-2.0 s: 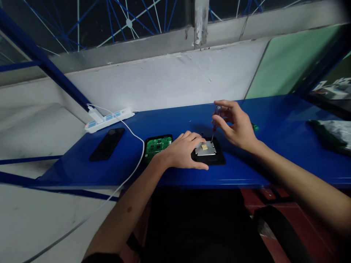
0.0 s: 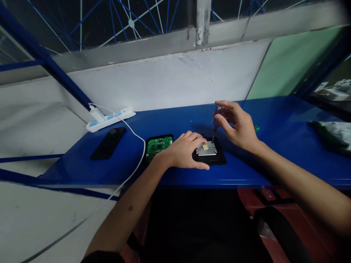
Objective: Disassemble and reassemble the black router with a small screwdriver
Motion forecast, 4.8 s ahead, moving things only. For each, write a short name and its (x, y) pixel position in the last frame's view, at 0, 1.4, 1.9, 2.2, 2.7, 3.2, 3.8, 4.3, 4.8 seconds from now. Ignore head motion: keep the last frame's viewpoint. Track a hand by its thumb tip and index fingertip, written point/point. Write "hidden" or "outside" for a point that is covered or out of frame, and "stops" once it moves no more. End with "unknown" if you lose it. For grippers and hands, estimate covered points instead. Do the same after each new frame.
small screwdriver with clear purple and red handle: (216, 123) (217, 122) (217, 124) (217, 123) (216, 124) (217, 124) (214, 118) (215, 119) (228, 122)
right hand: (217, 118)/(215, 105) (221, 116)/(214, 101) (215, 120)/(213, 109) (223, 115)/(213, 105) (217, 117)/(214, 107) (216, 117)/(217, 109) (216, 116)/(219, 106) (216, 115)/(219, 107) (231, 109)/(233, 101)

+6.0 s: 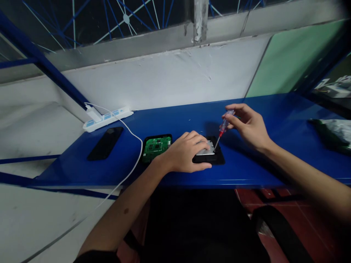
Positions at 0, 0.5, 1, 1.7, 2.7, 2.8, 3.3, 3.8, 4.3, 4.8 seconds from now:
small screwdriver with clear purple and red handle: (223, 127) (224, 128) (224, 128) (224, 128) (217, 132) stops
left hand: (211, 167)/(210, 152) (210, 166)/(210, 151) (212, 169)/(215, 154) (212, 167)/(214, 154) (211, 171)/(208, 142) stops
right hand: (224, 115)/(226, 109) (224, 117)/(226, 110) (224, 117)/(225, 110) (225, 117)/(226, 110) (220, 127)/(215, 118) (222, 129)/(218, 119) (223, 125)/(219, 112) (222, 125)/(217, 112) (227, 124)/(218, 109) (219, 128)/(217, 114)

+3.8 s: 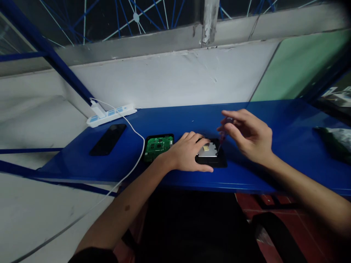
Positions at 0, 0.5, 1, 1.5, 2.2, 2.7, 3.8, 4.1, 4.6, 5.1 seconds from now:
right hand: (228, 127)/(223, 114) (232, 127)/(224, 112) (224, 131)/(223, 116) (225, 130)/(223, 118) (225, 129)/(223, 114) (222, 132)/(222, 116) (233, 125)/(225, 110) (224, 130)/(222, 117) (234, 125)/(224, 110) (234, 125)/(223, 112)

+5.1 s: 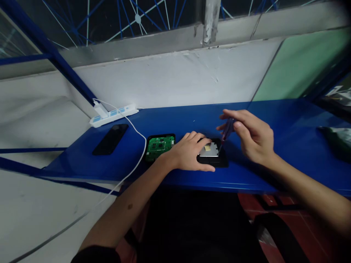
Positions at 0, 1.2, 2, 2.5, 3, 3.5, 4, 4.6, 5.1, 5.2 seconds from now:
small screwdriver with clear purple and red handle: (226, 133) (225, 135) (225, 134) (216, 115) (206, 119) (206, 122) (210, 126) (207, 128) stops
left hand: (215, 172)/(213, 143) (216, 172)/(213, 143) (216, 172)/(213, 143) (187, 122)/(187, 120) (187, 125)/(186, 124) (192, 137)/(191, 132) (190, 142)/(196, 143) (190, 144)/(195, 148) stops
right hand: (235, 125)/(225, 112) (228, 129)/(224, 117) (224, 132)/(223, 117) (220, 108)/(222, 96) (208, 114)/(211, 105) (209, 114)/(212, 105) (213, 113)/(215, 105) (208, 116)/(211, 109) stops

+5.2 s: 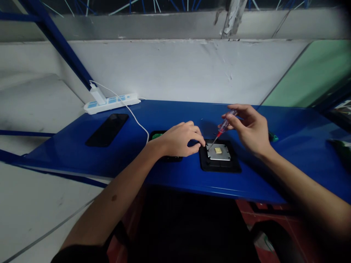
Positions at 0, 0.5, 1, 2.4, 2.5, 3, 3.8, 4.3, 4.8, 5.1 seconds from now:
left hand: (199, 145)/(204, 148) (201, 147)/(205, 150) (198, 145)/(205, 149) (197, 145)/(205, 148) (197, 145)/(205, 148) (197, 144)/(205, 148) (196, 146)/(205, 152) (198, 148)/(207, 154) stops
right hand: (226, 116)/(228, 109) (227, 115)/(229, 109) (222, 128)/(225, 114) (230, 121)/(234, 109) (230, 121)/(234, 108) (230, 122)/(233, 110) (230, 122)/(234, 112) stops

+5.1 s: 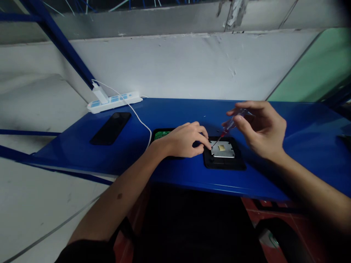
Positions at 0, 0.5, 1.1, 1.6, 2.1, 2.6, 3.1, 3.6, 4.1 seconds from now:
left hand: (202, 145)/(210, 152) (203, 143)/(209, 145) (214, 175)/(217, 139) stops
right hand: (234, 121)/(237, 107) (220, 125)/(221, 104) (222, 123)/(222, 106) (238, 118)/(230, 98) (234, 119)/(226, 100) (226, 122)/(221, 104) (229, 122)/(228, 97) (230, 120)/(228, 96) (232, 121)/(225, 99)

